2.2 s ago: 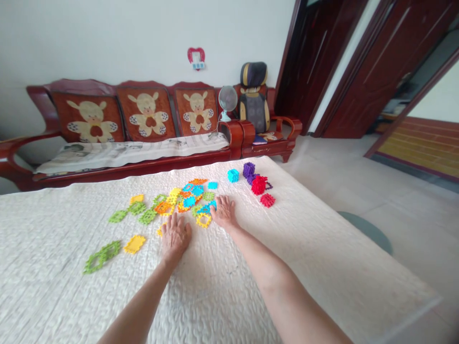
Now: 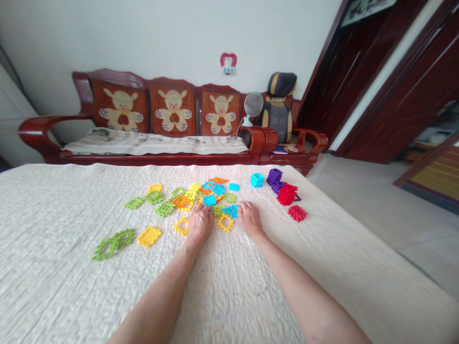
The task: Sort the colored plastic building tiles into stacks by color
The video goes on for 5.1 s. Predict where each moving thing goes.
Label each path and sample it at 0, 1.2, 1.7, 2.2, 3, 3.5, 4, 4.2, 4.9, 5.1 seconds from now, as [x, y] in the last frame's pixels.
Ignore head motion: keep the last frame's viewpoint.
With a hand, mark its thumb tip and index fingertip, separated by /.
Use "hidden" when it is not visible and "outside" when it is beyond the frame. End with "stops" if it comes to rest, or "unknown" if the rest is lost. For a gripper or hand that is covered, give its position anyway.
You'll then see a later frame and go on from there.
solid light blue square tile: [219, 189] [220, 191] [237, 191] [241, 195] [253, 185] [260, 184] [262, 189] stops
right hand: [240, 209]/[236, 205] [224, 194]/[221, 187] [242, 189]/[239, 183] [240, 201]/[244, 194] [251, 192]/[255, 182] [257, 190]/[262, 182] [261, 195]/[264, 188] [262, 196]/[264, 190] [242, 192]/[241, 183] [236, 193]/[236, 184]

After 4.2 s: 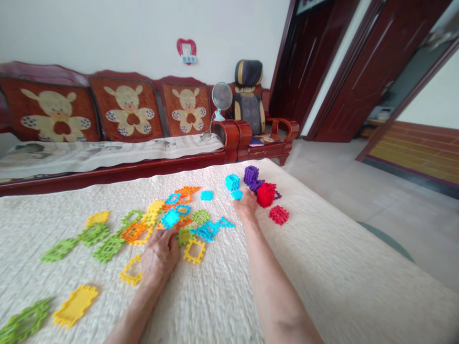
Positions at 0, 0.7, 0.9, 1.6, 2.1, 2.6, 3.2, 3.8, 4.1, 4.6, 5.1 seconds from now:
solid light blue square tile: [207, 195] [207, 195] [207, 196] [220, 196] [236, 193] [236, 194] [236, 195] [236, 195] [236, 195] [236, 195] hidden
solid light blue square tile: [170, 219] [170, 219] [170, 219] [170, 219] [170, 219] [170, 219] [170, 219] [197, 207] [220, 208] [219, 207] [238, 192]
left hand: [173, 236]/[179, 232] [173, 236]/[179, 234] [174, 236]/[179, 233] [173, 236]/[179, 233] [173, 235]/[178, 232] [173, 236]/[179, 233] [156, 234]/[163, 227] [158, 236]/[162, 224] [160, 235]/[165, 224] stops
right hand: [239, 200]/[241, 192] [216, 200]/[214, 189] [209, 203]/[208, 191] [219, 200]/[220, 192] [236, 196]/[239, 188] [235, 198]/[240, 188] [196, 214]/[185, 202] [204, 208]/[198, 197] [225, 205]/[222, 195] [218, 211]/[222, 199] [239, 196]/[240, 186]

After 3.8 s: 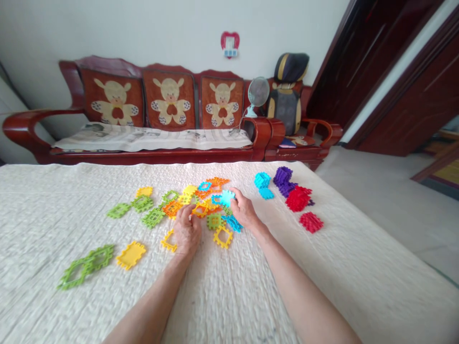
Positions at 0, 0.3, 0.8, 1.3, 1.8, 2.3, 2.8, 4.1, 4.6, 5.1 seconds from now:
solid light blue square tile: [227, 198] [248, 203] [247, 202] [267, 191] stops
light blue square frame tile: [205, 186] [205, 186] [205, 186] [205, 186] [205, 186] [205, 186] [203, 186] [254, 188] [265, 175] [262, 175]
right hand: [234, 200]/[229, 189] [254, 201]/[251, 191] [246, 205]/[250, 195] [268, 195]/[270, 185] [266, 194]/[267, 186] [243, 197]/[237, 194] [209, 191]/[203, 188] [251, 193]/[254, 187] [263, 178]/[265, 175] [261, 186]/[260, 180]

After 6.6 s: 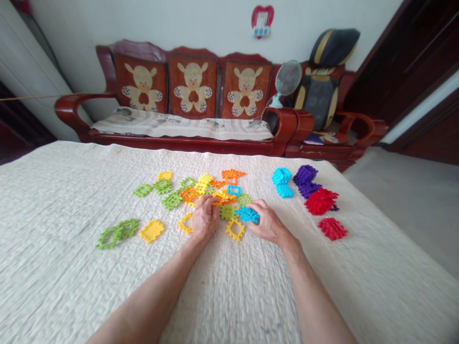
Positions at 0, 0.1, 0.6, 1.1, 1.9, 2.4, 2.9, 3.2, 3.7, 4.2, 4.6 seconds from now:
light blue square frame tile: [234, 190] [234, 190] [234, 190] [234, 190] [234, 190] [234, 190] [234, 190] [234, 190] [234, 190] [252, 186] [256, 192]
light blue lattice square tile: [248, 214] [248, 211] [255, 208] [247, 216] [247, 216] [286, 187] [286, 171] stops
right hand: [253, 221]/[243, 207] [252, 219]/[244, 203] [262, 215]/[247, 195] [265, 219]/[248, 201] [252, 223]/[247, 210] [278, 188]/[283, 182] [285, 175]/[287, 169] [284, 175]/[289, 168] [244, 194]/[238, 187] [256, 186]/[250, 181] [260, 199]/[257, 190]

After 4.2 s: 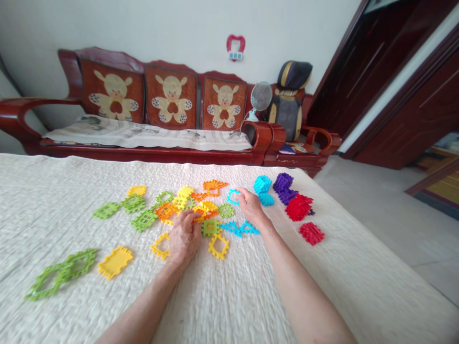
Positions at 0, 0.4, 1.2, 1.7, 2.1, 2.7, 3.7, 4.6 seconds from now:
light blue square frame tile: [235, 197] [239, 202] [243, 190] [266, 178] stops
light blue triangle tile: [249, 228] [249, 228] [249, 228] [249, 228] [249, 228] [249, 228] [249, 224] [259, 216]
left hand: [196, 221]/[201, 217] [195, 221]/[201, 217] [196, 221]/[200, 216] [196, 221]/[200, 216] [196, 221]/[200, 217] [198, 222]/[202, 218] [201, 226]/[208, 223] [202, 225]/[208, 223]
right hand: [239, 196]/[232, 192] [243, 209]/[240, 200] [245, 198]/[245, 189] [267, 182]/[269, 174] [270, 185]/[270, 178] [257, 221]/[253, 216] [256, 227]/[248, 221] [253, 221]/[259, 212]

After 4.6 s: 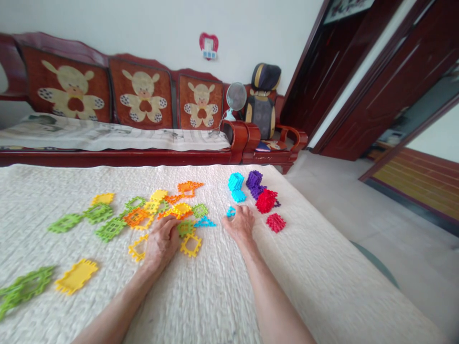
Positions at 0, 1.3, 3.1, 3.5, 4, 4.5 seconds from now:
solid light blue square tile: [239, 196] [239, 196] hidden [241, 185] [237, 172] [238, 175]

